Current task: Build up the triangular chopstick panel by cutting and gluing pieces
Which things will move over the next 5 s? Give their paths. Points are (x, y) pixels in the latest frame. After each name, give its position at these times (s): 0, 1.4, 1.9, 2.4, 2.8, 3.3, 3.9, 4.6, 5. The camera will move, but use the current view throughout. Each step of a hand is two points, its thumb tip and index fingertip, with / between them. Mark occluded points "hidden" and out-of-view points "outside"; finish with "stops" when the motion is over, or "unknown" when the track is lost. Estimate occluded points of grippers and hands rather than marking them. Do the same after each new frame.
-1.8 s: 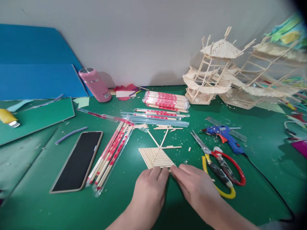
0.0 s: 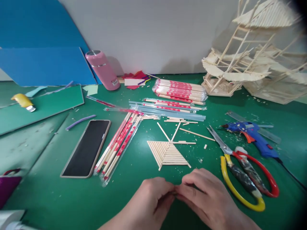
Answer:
short wooden chopstick piece: (175, 190) (173, 168) (183, 175) (181, 183) (179, 189) (171, 167) (169, 167) stops
left hand: (173, 194)/(174, 209) (162, 167)/(166, 163) (173, 185)/(175, 166) (183, 197)/(176, 208) (173, 189)/(171, 201) (153, 158)/(163, 157) (155, 161)/(164, 161) stops
right hand: (181, 190)/(176, 191) (190, 170)/(185, 169) (192, 186)/(190, 188) unknown

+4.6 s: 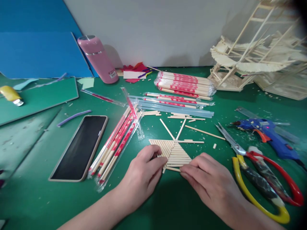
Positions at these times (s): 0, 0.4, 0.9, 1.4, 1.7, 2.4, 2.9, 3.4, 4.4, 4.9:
short wooden chopstick piece: (175, 169) (174, 170) (174, 169) (173, 169) (174, 168) (181, 166) (181, 166) (181, 166) (181, 167) (185, 166)
left hand: (159, 165)/(169, 164) (160, 164)/(170, 162) (159, 165)/(169, 163) (162, 166)/(171, 164) (165, 168)/(169, 163) (165, 166)/(169, 161) (165, 165)/(169, 161) (166, 167)/(170, 162) (166, 170)/(171, 162) (166, 166)/(171, 162)
right hand: (186, 172)/(180, 174) (186, 173)/(181, 174) (186, 171)/(180, 174) (186, 173)/(179, 174) (185, 173)/(180, 174) (196, 169)/(193, 159) (203, 169)/(197, 168) (202, 169)/(197, 170) (200, 169)/(198, 170) (206, 171)/(200, 168)

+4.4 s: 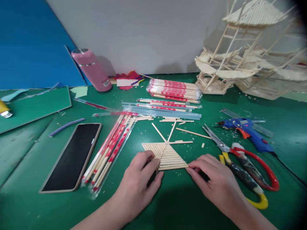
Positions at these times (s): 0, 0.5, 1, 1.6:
short wooden chopstick piece: (173, 167) (175, 166) (175, 167) (179, 169)
left hand: (158, 171)/(163, 164) (158, 168)/(163, 164) (157, 167)/(164, 163) (168, 175)/(172, 170)
right hand: (190, 168)/(188, 169) (195, 169)/(190, 167) (201, 169)/(194, 164) (244, 165)/(243, 157)

